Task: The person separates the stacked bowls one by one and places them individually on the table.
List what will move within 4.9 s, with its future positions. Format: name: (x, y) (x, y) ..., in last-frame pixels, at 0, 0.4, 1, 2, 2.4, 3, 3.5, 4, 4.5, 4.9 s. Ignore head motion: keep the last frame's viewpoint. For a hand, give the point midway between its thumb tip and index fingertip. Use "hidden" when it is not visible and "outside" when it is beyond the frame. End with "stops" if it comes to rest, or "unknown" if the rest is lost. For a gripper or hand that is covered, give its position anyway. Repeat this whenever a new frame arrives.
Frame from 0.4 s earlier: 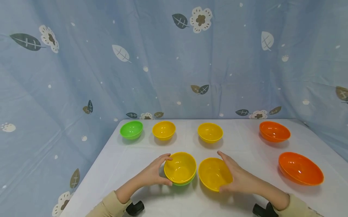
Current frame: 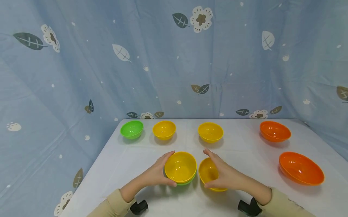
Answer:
yellow plastic bowl: (181, 167) (181, 167) (182, 168) (175, 157) (161, 150) (137, 147) (125, 149) (121, 153) (116, 157) (114, 158)
left hand: (174, 168) (177, 169) (178, 168) (169, 157) (154, 150) (131, 147) (118, 149) (114, 153) (108, 158) (106, 160)
right hand: (203, 167) (193, 167) (188, 168) (189, 168) (188, 171) unknown

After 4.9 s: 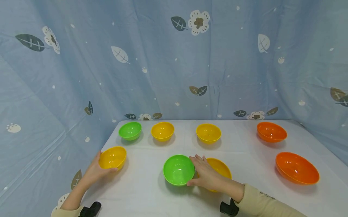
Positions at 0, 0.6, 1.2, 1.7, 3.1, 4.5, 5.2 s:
green plastic bowl: (179, 171) (179, 171) (179, 171) (179, 171) (179, 169) hidden (159, 165)
left hand: (104, 161) (106, 164) (115, 151) (147, 154) (178, 170) unknown

